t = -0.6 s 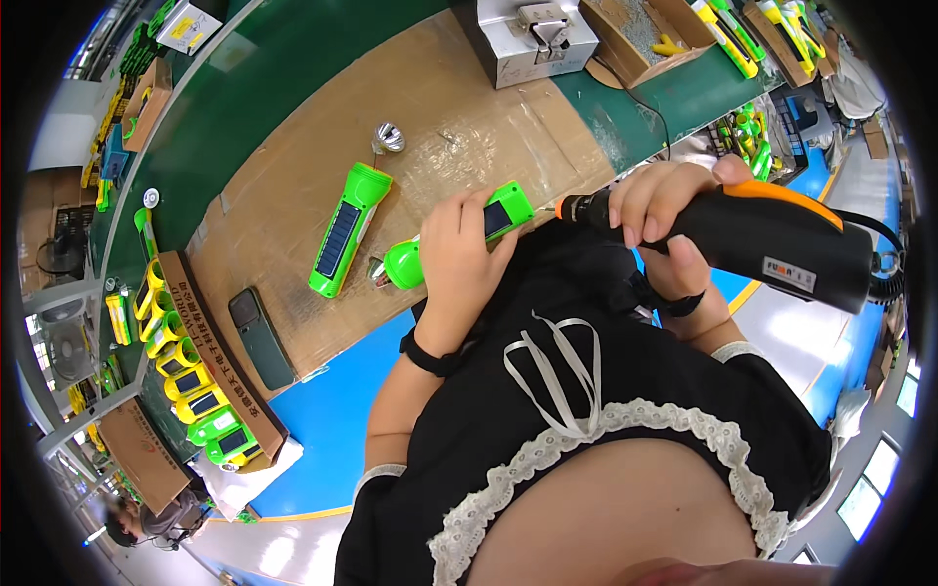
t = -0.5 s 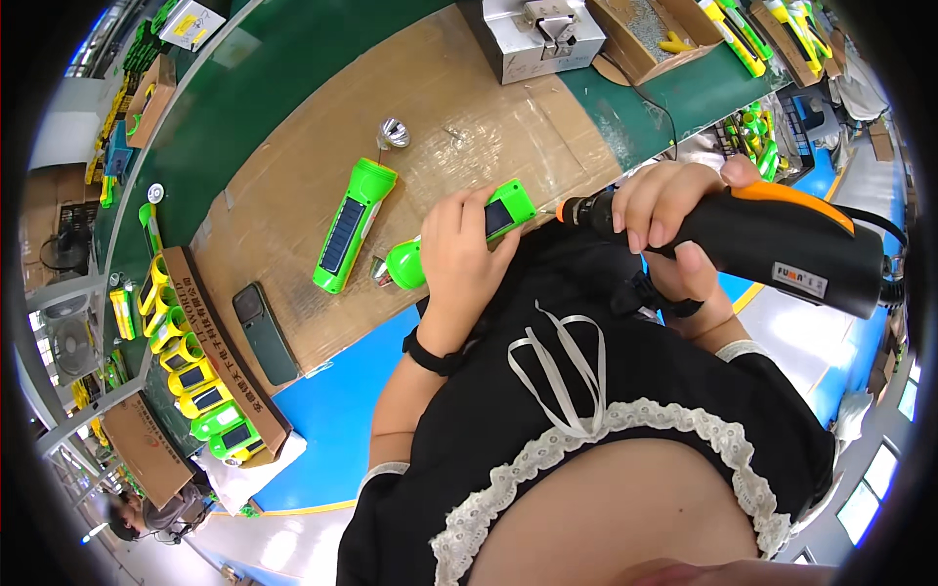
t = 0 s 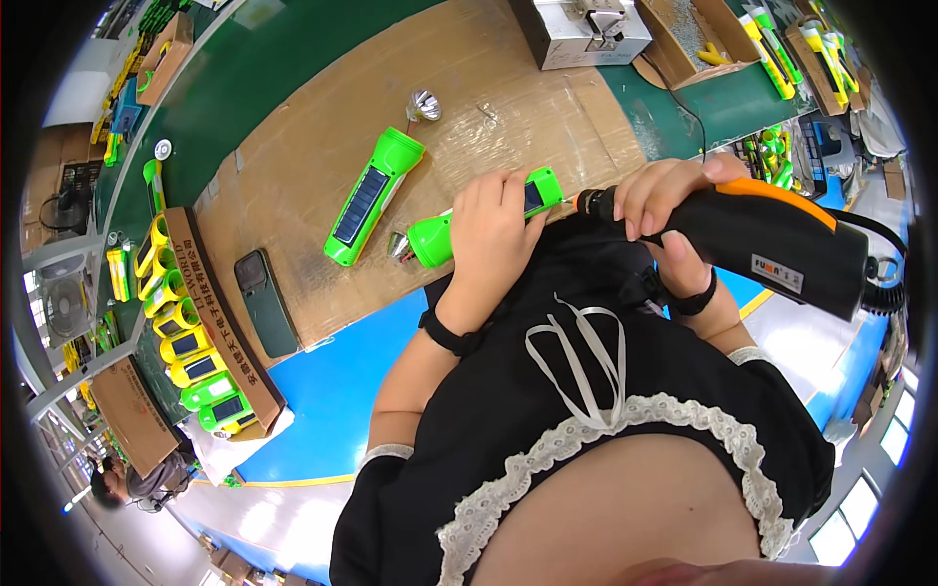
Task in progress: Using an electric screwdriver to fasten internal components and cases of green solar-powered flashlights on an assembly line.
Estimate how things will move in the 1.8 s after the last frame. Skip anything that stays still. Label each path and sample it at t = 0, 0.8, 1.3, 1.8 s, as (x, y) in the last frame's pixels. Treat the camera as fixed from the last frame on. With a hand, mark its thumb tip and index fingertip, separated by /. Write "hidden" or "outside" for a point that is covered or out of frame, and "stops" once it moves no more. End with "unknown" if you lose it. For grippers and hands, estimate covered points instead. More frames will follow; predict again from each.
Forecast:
black and orange electric screwdriver: (733, 234) (686, 198) (797, 47) outside
green solar flashlight: (484, 217) (484, 213) (514, 195) (516, 188)
left hand: (540, 210)/(528, 174) (548, 209)/(533, 167) (576, 193)/(567, 153) (511, 216)/(491, 174)
right hand: (665, 247)/(709, 154) (592, 198)/(620, 142) unknown

